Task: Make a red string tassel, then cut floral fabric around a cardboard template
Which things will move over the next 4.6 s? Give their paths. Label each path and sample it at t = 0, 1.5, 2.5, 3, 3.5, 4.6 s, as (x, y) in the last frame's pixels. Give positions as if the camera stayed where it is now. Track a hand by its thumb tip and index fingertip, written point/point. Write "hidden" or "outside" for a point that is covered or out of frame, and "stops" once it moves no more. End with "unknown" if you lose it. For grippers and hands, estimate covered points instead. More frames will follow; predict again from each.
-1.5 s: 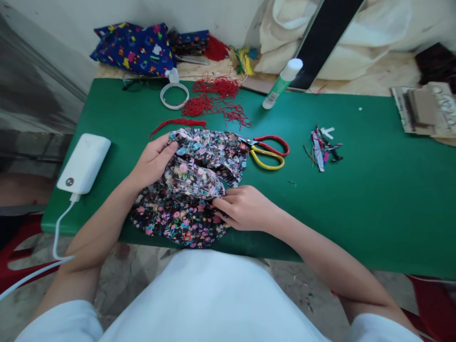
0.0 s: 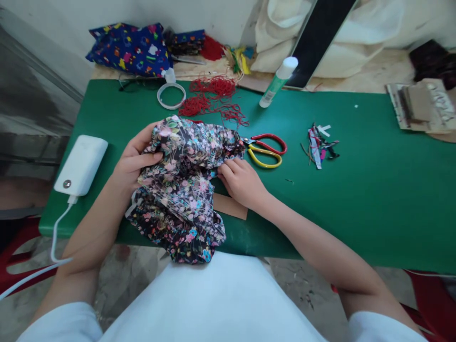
black floral fabric: (182, 188) (190, 196) (191, 201) (191, 199) (192, 189) (196, 201)
left hand: (164, 153)/(165, 123) (193, 172)/(200, 163) (203, 166)/(189, 177) (200, 165)/(197, 172) (218, 219)/(209, 216) (193, 204)/(185, 205)
right hand: (219, 173)/(219, 174) (229, 176)/(227, 173) (226, 174)/(217, 164) (249, 160)/(244, 164) (249, 150)/(250, 155) (229, 246)/(210, 245)

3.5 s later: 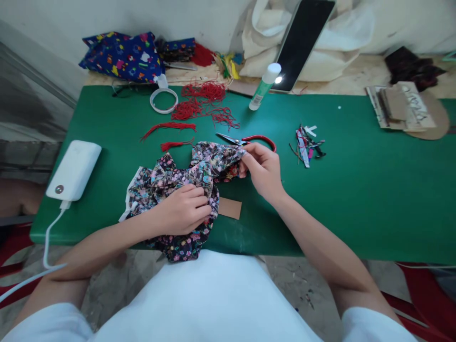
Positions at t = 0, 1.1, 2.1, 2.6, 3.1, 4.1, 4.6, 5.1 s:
black floral fabric: (185, 190) (189, 202) (171, 204) (174, 205) (174, 205) (177, 202) (176, 198) (175, 205)
rectangular cardboard template: (228, 208) (228, 208) (228, 208) (228, 208) (228, 208) (279, 214) (224, 192) (227, 185)
left hand: (211, 218)/(203, 216) (184, 203)/(178, 206) unknown
right hand: (239, 150)/(240, 156) (222, 245)/(204, 245) (231, 200)/(233, 200) (236, 162)/(237, 159) (237, 173)/(241, 165) (284, 222)/(296, 243) (232, 200)/(236, 214) (255, 154)/(255, 144)

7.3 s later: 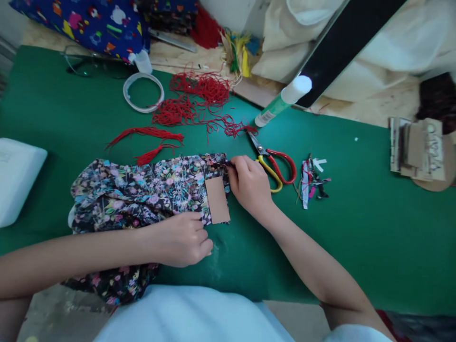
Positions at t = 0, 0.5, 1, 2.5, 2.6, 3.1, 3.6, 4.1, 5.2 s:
black floral fabric: (146, 211) (147, 207) (148, 205) (154, 202) (155, 201) (155, 202) stops
left hand: (211, 242)/(197, 244) (216, 221)/(218, 184) (209, 214)/(222, 189) (212, 212)/(217, 181) (212, 212)/(217, 182) (210, 213)/(216, 186) (211, 215)/(217, 185) (210, 213)/(216, 183) (212, 215)/(217, 187)
right hand: (230, 165)/(228, 167) (230, 165)/(227, 167) (233, 166)/(227, 161) (230, 210)/(229, 208) (230, 211)/(229, 209) (229, 207)/(228, 207) (231, 204)/(230, 204) (239, 196)/(237, 199) (236, 197)/(233, 198)

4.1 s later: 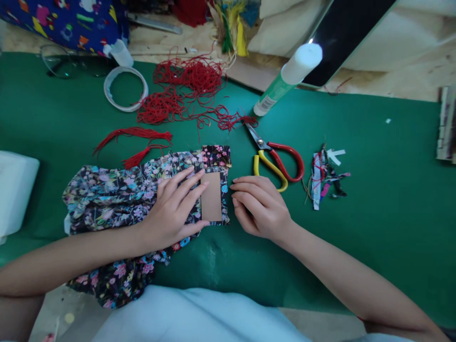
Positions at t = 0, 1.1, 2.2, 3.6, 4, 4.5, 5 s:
left hand: (205, 216)/(209, 185) (207, 219)/(211, 189) (209, 218)/(213, 187) (205, 250)/(203, 253) (203, 248)/(197, 248) (205, 243)/(205, 245) (206, 231)/(212, 222)
right hand: (234, 199)/(232, 202) (231, 200)/(227, 201) (225, 205)/(218, 198) (226, 204)/(216, 197) (226, 204)/(214, 199) (227, 200)/(212, 199) (223, 193)/(216, 196)

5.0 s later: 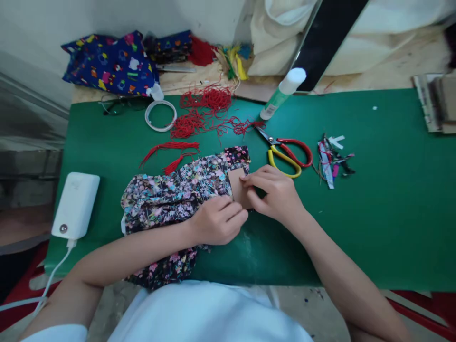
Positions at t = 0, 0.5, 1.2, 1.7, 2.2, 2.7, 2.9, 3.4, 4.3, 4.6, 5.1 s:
red and yellow scissors: (281, 150) (281, 150) (281, 150) (281, 150) (281, 150) (281, 150) (281, 150) (281, 150) (281, 151) (293, 168) (324, 266)
left hand: (241, 219)/(244, 211) (239, 210)/(239, 191) (236, 210)/(241, 191) (237, 210)/(241, 191) (236, 210)/(241, 191) (236, 210)/(241, 191) (236, 210)/(238, 193) (236, 210)/(240, 192) stops
right hand: (250, 184)/(244, 188) (236, 180)/(232, 168) (248, 168)/(259, 145) (249, 169)/(250, 146) (250, 171)/(255, 151) (247, 178)/(242, 158) (236, 191)/(232, 166) (240, 183)/(240, 155) (287, 161)/(287, 144) (295, 177)/(299, 166) (315, 257)/(313, 256)

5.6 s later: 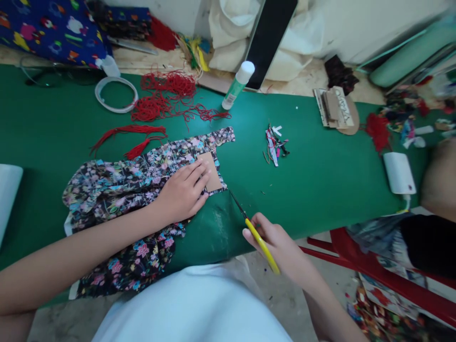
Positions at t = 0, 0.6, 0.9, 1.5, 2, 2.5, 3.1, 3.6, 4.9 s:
red and yellow scissors: (255, 234) (243, 228) (242, 227) (242, 225) (242, 223) (241, 224) (236, 222) (235, 219) (247, 218)
right hand: (239, 229)/(256, 236) (231, 227)/(248, 232) (230, 227)/(246, 232) (234, 221)/(245, 230) (235, 221)/(244, 230) (234, 222)/(242, 230) (225, 222)/(240, 223) (227, 220)/(239, 222) (233, 213)/(247, 218)

